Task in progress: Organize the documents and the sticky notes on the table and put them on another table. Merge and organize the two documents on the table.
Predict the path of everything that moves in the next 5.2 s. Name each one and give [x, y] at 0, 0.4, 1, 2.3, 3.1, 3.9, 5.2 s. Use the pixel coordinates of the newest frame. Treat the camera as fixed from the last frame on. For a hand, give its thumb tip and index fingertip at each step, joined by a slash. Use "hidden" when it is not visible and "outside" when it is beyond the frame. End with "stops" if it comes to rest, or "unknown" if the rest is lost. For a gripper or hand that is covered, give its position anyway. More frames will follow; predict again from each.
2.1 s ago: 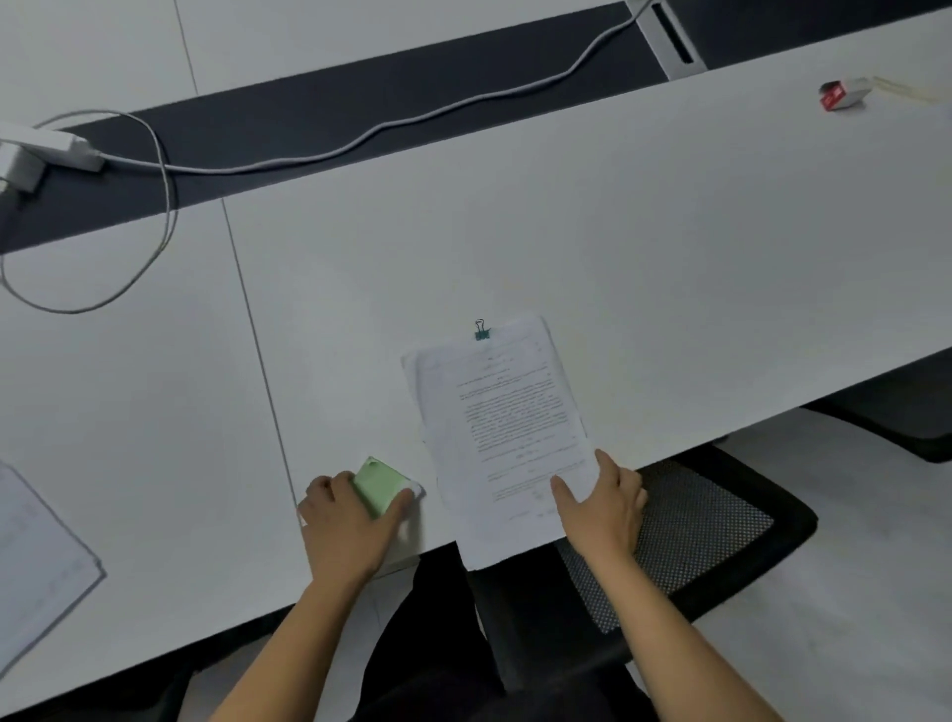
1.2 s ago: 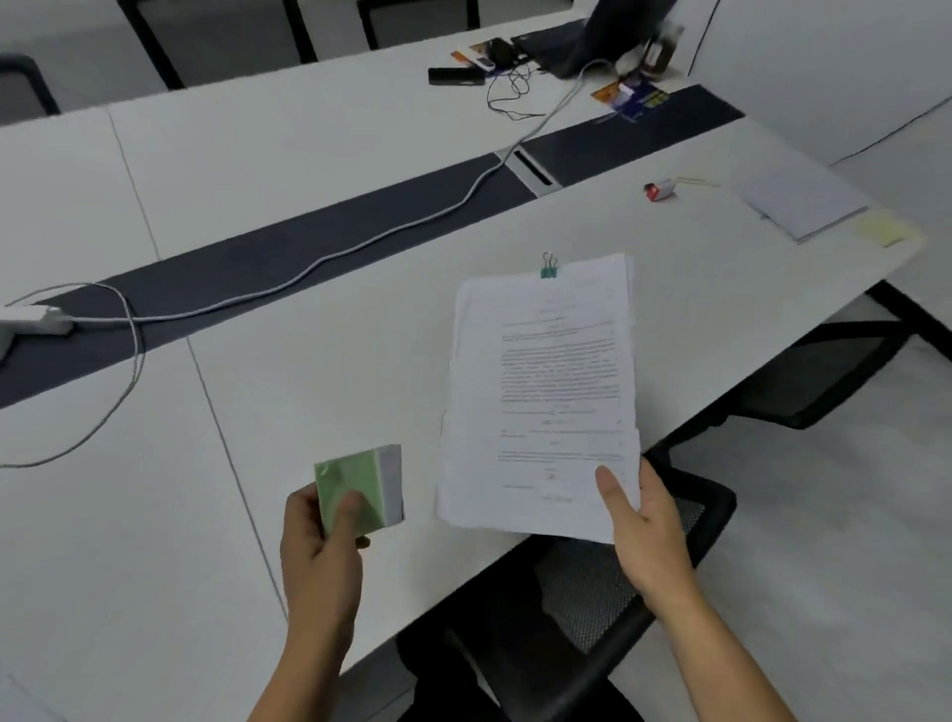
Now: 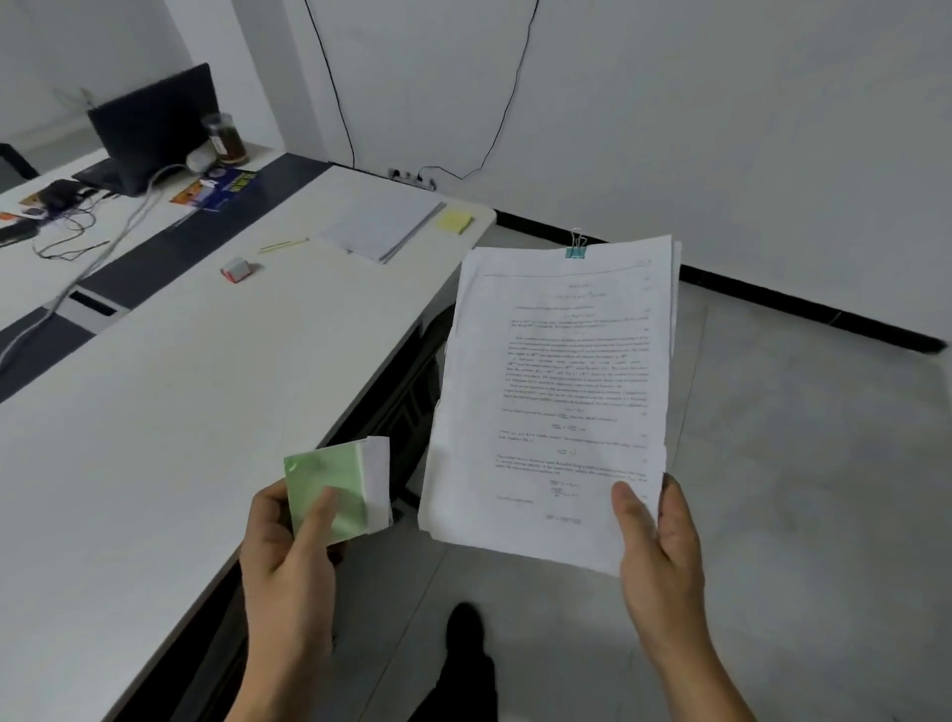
green sticky note pad: [339, 490] [482, 223] [524, 94] [432, 139] [447, 202] [446, 175] hidden
printed text document with teal binder clip: [553, 402] [651, 250] [583, 144] [378, 273] [375, 283] [363, 283] [363, 283]
left hand: [327, 487]/[322, 481] [471, 228]/[471, 223] [517, 105]/[512, 101] [437, 163]/[432, 161] [453, 206]/[441, 231] [444, 175]/[442, 196] [646, 288]/[661, 297]
right hand: [623, 489]/[618, 458] [690, 247]/[689, 230] [631, 106]/[629, 93] [371, 171]/[373, 179] [417, 195]/[386, 198] [400, 161]/[375, 169] [532, 252]/[511, 254]

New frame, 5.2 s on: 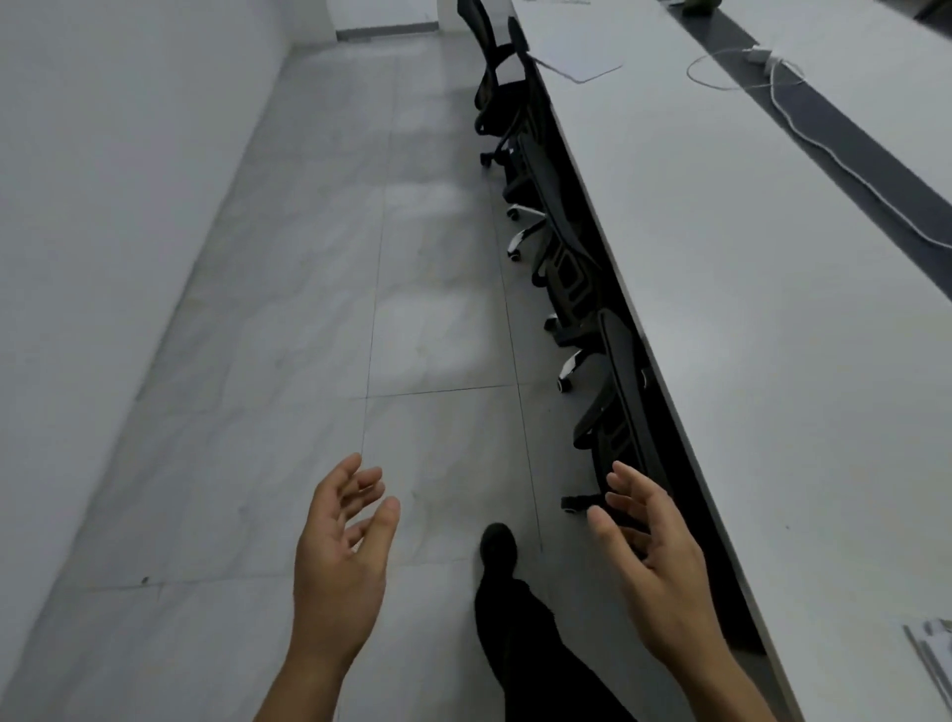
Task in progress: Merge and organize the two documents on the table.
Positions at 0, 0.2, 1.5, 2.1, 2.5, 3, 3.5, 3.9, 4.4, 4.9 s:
handwritten word list with paper clip: [576, 55] [576, 55] [576, 55] [576, 55] [576, 55] [572, 56] [577, 44] [565, 36] [570, 31] [557, 42]
food photo document with yellow binder clip: hidden outside outside outside outside outside outside outside [540, 11] [538, 3]
left hand: [390, 499]/[365, 456] [377, 316]/[360, 285] outside outside outside outside outside [534, 1]/outside outside [517, 4]/[520, 22]
right hand: [594, 517]/[611, 465] [538, 332]/[552, 302] outside outside outside [548, 34]/[555, 51] [545, 29]/[560, 40] [532, 25]/[548, 28] [535, 20]/[547, 26] [541, 21]/[549, 30]

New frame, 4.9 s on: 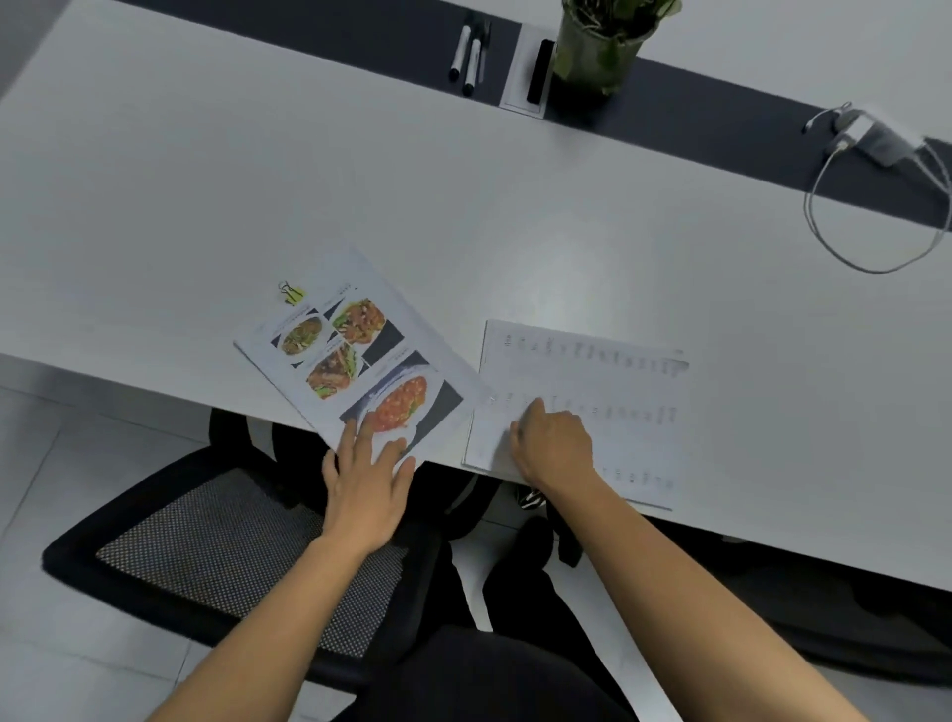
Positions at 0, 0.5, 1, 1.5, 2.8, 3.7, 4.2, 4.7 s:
handwritten word list with paper clip: [580, 409] [569, 396] [511, 393] [497, 424] outside outside outside outside
food photo document with yellow binder clip: [361, 365] [359, 382] [386, 430] [373, 422] [646, 393] outside outside outside
left hand: [408, 458]/[402, 444] [358, 418]/[332, 425] [370, 467]/[355, 452] [355, 458]/[348, 440] [617, 457]/[621, 420] outside outside outside
right hand: [520, 424]/[540, 410] [600, 393]/[628, 334] [547, 415]/[605, 416] [534, 461]/[546, 466] outside outside outside outside

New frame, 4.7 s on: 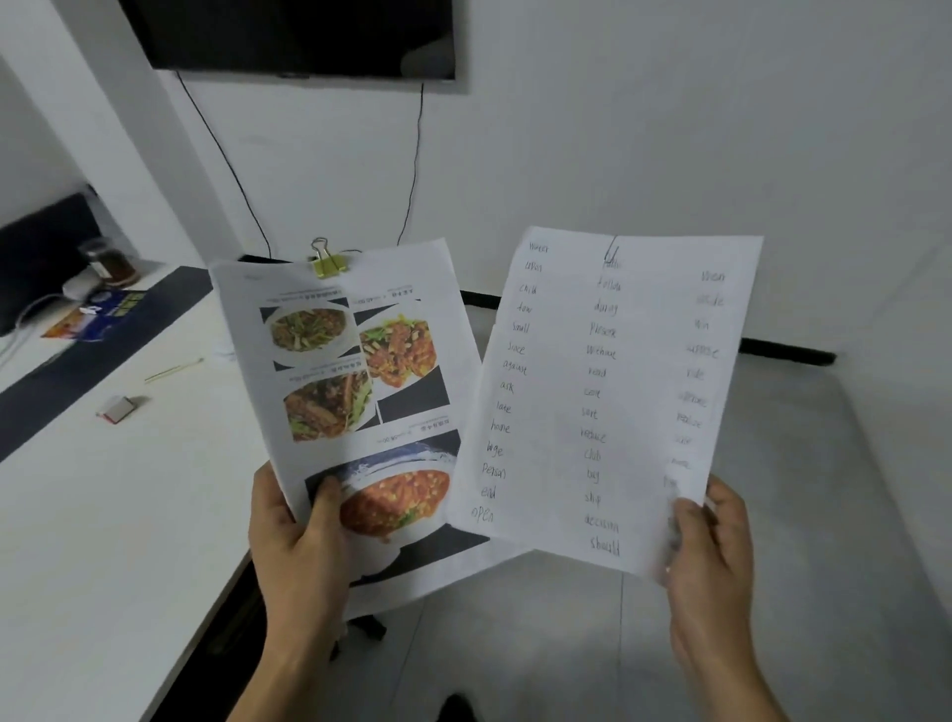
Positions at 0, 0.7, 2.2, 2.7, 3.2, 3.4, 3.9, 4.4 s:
handwritten word list with paper clip: [602, 395] [557, 174] [218, 242] [282, 313] hidden hidden hidden hidden
food photo document with yellow binder clip: [361, 417] [452, 166] [277, 229] [321, 233] [271, 268] [284, 295] [290, 312] [286, 312]
left hand: [331, 479]/[321, 451] [435, 192]/[433, 167] [297, 225]/[301, 229] [337, 224]/[343, 226] [295, 268]/[291, 275] [317, 291]/[308, 300] [283, 324]/[297, 354] [293, 314]/[317, 340]
right hand: [684, 501]/[680, 474] [586, 210]/[586, 199] [230, 226]/[222, 224] [265, 292]/[263, 303] [250, 254]/[245, 260] [263, 279]/[258, 290] [234, 314]/[213, 324] [253, 299]/[238, 309]

